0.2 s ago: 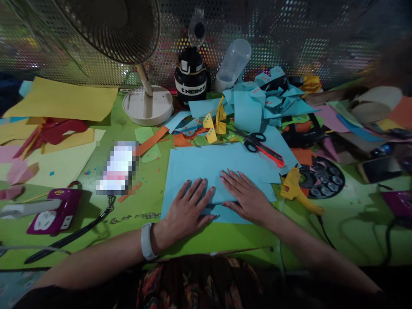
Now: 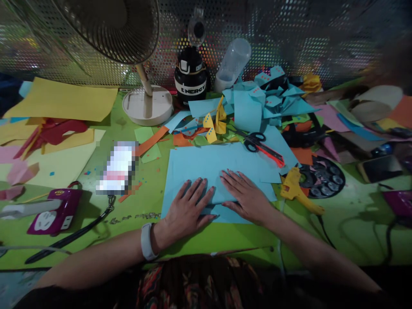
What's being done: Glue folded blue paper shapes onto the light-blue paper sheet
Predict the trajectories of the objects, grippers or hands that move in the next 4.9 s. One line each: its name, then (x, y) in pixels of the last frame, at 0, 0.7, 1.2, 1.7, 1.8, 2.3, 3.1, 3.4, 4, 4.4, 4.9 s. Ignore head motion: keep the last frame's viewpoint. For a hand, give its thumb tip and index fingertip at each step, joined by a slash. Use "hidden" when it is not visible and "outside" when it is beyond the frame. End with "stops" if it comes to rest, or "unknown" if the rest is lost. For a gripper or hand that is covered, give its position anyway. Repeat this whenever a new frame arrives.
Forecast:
left hand: (213, 217)/(214, 190) (212, 214)/(214, 189) (212, 214)/(215, 189) (212, 213)/(215, 188) (212, 214)/(215, 189) (212, 215)/(214, 189) (216, 234)/(222, 197) (215, 233)/(222, 198) (214, 238)/(221, 200) (213, 239)/(216, 192) (212, 238)/(220, 198)
right hand: (222, 205)/(219, 179) (221, 204)/(219, 178) (221, 204)/(218, 177) (221, 203)/(219, 177) (221, 203)/(219, 177) (221, 203)/(218, 177) (222, 193)/(220, 173) (229, 193)/(223, 175) (220, 200)/(225, 197) (215, 201)/(226, 202) (216, 209)/(230, 203)

